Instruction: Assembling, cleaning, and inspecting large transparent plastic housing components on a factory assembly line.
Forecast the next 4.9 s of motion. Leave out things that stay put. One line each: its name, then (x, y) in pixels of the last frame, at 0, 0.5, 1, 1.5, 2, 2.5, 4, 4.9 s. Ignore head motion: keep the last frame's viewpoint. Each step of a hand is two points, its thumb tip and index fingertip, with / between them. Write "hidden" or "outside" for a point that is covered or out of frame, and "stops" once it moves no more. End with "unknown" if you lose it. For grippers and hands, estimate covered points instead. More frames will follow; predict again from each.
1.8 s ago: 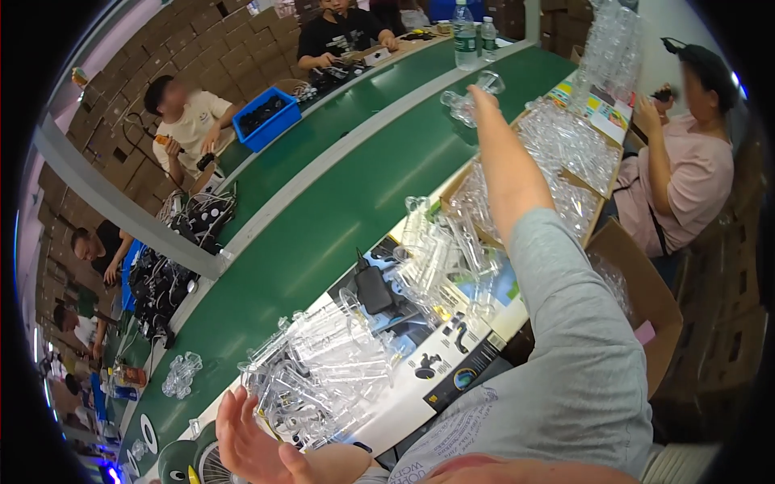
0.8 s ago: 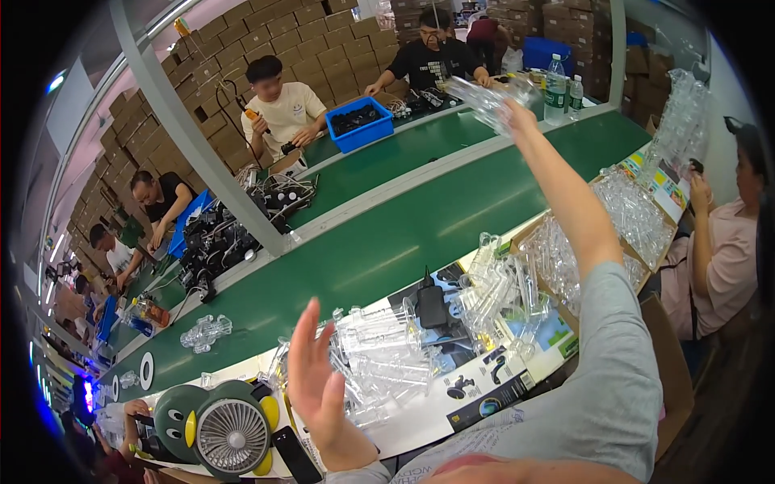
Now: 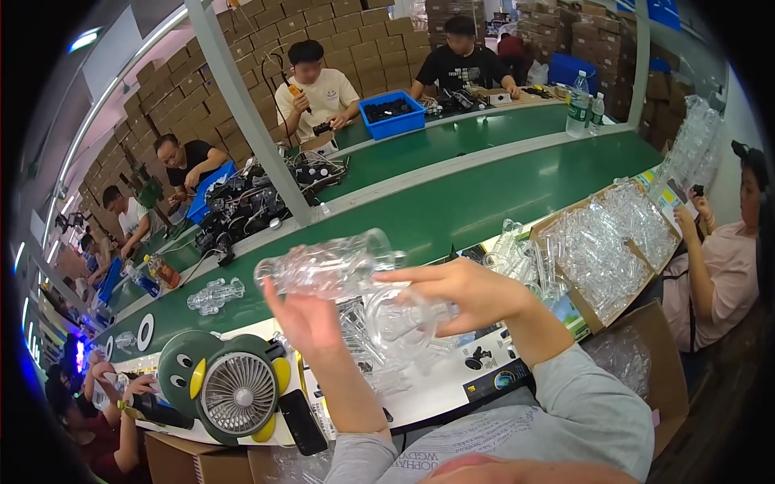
clear plastic housing body with side tubes: (329, 267) (292, 324) (306, 324) (305, 333) (304, 334) (304, 337) (324, 421) (316, 424)
clear plastic base with round rim: (408, 322) (416, 279) (422, 304) (423, 318) (422, 319) (423, 322) (400, 406) (398, 413)
left hand: (265, 277)/(293, 252) (214, 352)/(218, 291) (230, 352)/(230, 290) (231, 360)/(228, 294) (225, 362)/(226, 294) (228, 366)/(227, 296) (239, 412)/(217, 376) (235, 422)/(207, 397)
right hand: (431, 331)/(401, 303) (426, 326)/(407, 264) (427, 335)/(401, 283) (434, 349)/(396, 299) (433, 351)/(395, 301) (435, 352)/(396, 303) (405, 396)/(380, 370) (411, 393)/(392, 375)

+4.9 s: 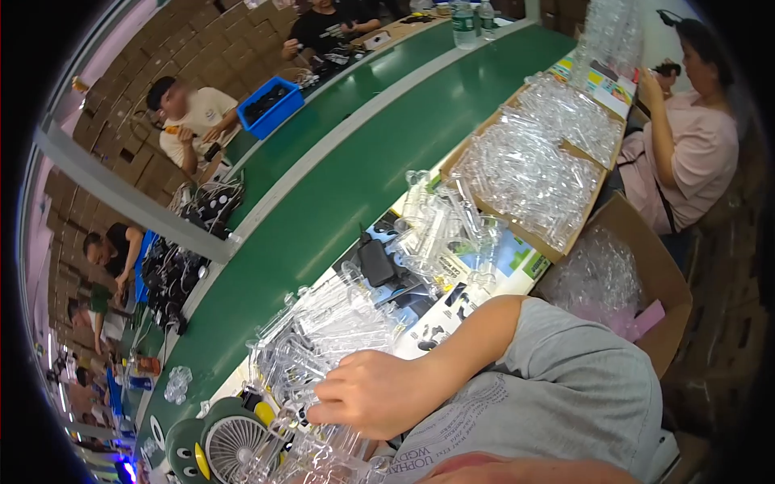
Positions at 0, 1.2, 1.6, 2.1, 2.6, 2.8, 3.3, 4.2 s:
clear plastic housing body with side tubes: (309, 456) (219, 345) (270, 241) (300, 236) (251, 289) stops
clear plastic base with round rim: (363, 430) (302, 307) (303, 201) (332, 200) (280, 262) stops
left hand: outside outside/(197, 483) outside outside (190, 437)/(173, 438) (194, 447)/(176, 449) (197, 445)/(176, 448) (334, 346)/(243, 324)
right hand: (356, 419)/(325, 413) (313, 292)/(290, 274) (321, 213)/(307, 197) (345, 207)/(324, 196) (370, 220)/(343, 219) (407, 249)/(382, 247) (431, 247)/(407, 242) (395, 208)/(381, 169)

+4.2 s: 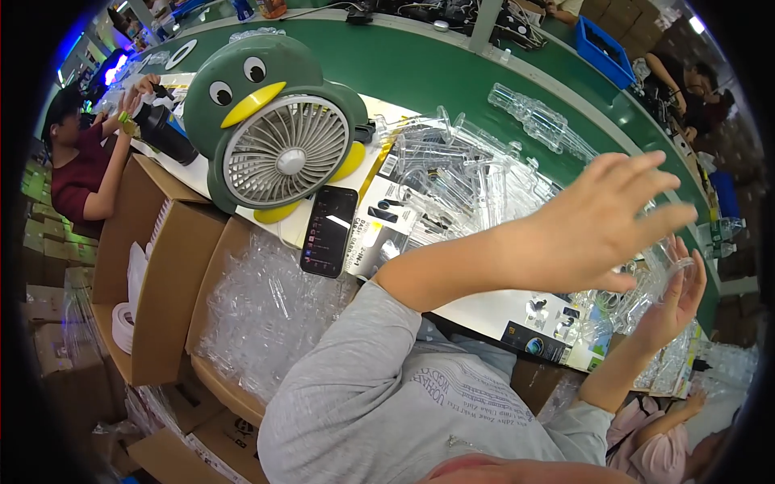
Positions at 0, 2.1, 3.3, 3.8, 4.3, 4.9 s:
clear plastic base with round rim: (654, 281) (569, 127) (577, 152) stops
left hand: (635, 278)/(687, 219) (567, 156)/(564, 101) (586, 177)/(588, 116) (584, 178)/(587, 116) (573, 176)/(581, 113) (582, 180)/(586, 116)
right hand: (676, 268)/(688, 245) (686, 236)/(700, 219) (674, 245)/(673, 211) (675, 243)/(674, 208) stops

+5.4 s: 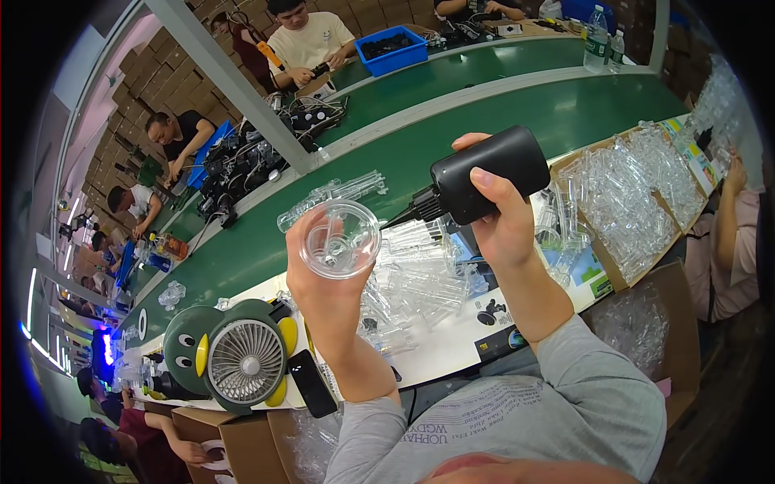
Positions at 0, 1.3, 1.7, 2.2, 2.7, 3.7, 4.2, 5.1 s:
clear plastic base with round rim: (339, 240) (337, 244) (337, 252) (344, 248) (345, 250) (340, 238) (341, 245) (346, 266)
left hand: (372, 244)/(322, 210) (372, 250)/(310, 214) (368, 246)/(311, 223) (371, 252)/(324, 209) (363, 243)/(323, 212) (341, 251)/(301, 220) (333, 252)/(304, 215) (331, 277)/(320, 233)

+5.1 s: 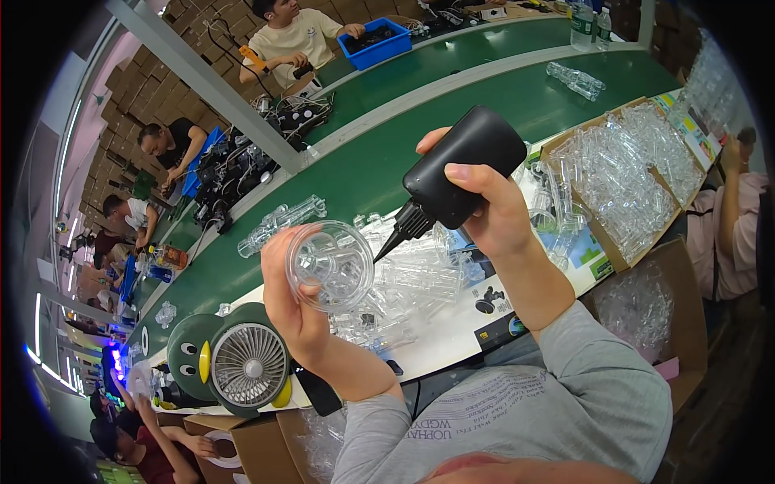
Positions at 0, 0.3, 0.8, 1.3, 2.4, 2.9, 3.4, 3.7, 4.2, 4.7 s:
black squeeze bottle with nozzle: (463, 169) (468, 164) (476, 161) (509, 130) (468, 206) stops
clear plastic base with round rim: (329, 266) (333, 266) (338, 268) (313, 251) (317, 231) (388, 163) (590, 69) (584, 76) (578, 59) (448, 24)
clear plastic housing body with side tubes: (576, 81) (576, 81) (576, 81) (576, 81) (576, 81) (576, 81) (576, 81) (576, 81) (535, 53) (352, 88)
left hand: (314, 279)/(303, 235) (320, 278)/(308, 234) (325, 275)/(315, 234) (297, 263)/(285, 223) (310, 250)/(281, 220) (399, 215)/(335, 171) (292, 252)/(262, 219) (302, 261)/(270, 227) (325, 268)/(300, 234) (306, 203)/(344, 175)
right hand: (454, 171)/(431, 146) (460, 165)/(439, 141) (464, 161)/(443, 133) (491, 121)/(484, 92) (454, 167)/(426, 148) (407, 206)/(394, 178) (569, 64)/(576, 78) (564, 71)/(565, 80) (559, 56)/(559, 63) (438, 58)/(420, 61)

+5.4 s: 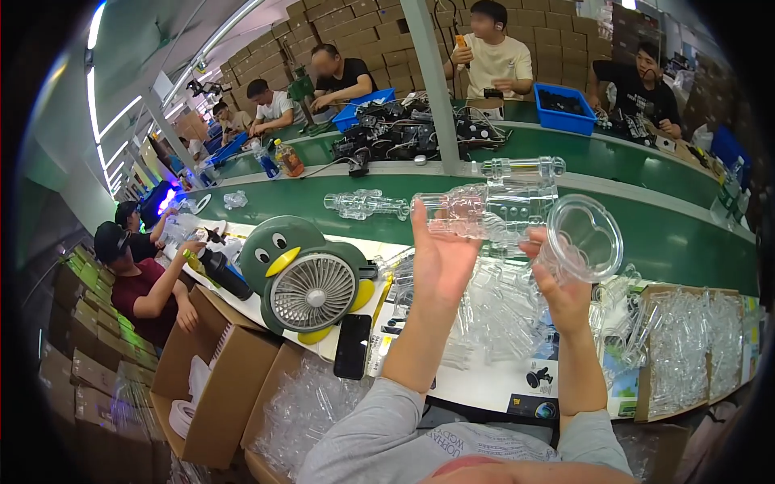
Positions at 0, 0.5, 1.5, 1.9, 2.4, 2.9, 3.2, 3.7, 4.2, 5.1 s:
clear plastic base with round rim: (580, 242) (606, 233) (505, 313) (502, 317) (497, 319) (482, 320) (480, 345) (472, 360) (481, 370) (493, 371)
clear plastic housing body with side tubes: (490, 208) (418, 245) (389, 280) (383, 283) (377, 287) (363, 291) (358, 349) (367, 384) (380, 401) (390, 408)
left hand: (414, 201)/(450, 195) (352, 212)/(378, 193) (289, 268)/(315, 204) (287, 272)/(309, 207) (281, 281)/(301, 216) (273, 287)/(291, 220) (301, 394)/(255, 289) (312, 451)/(271, 365) (322, 454)/(275, 420) (338, 480)/(291, 431)
right hand: (534, 270)/(537, 234) (587, 263)/(604, 212) (511, 341)/(514, 287) (510, 346)/(512, 289) (507, 347)/(506, 289) (490, 342)/(487, 286) (485, 357)/(481, 312) (477, 369)/(461, 338) (489, 369)/(471, 352) (499, 374)/(478, 354)

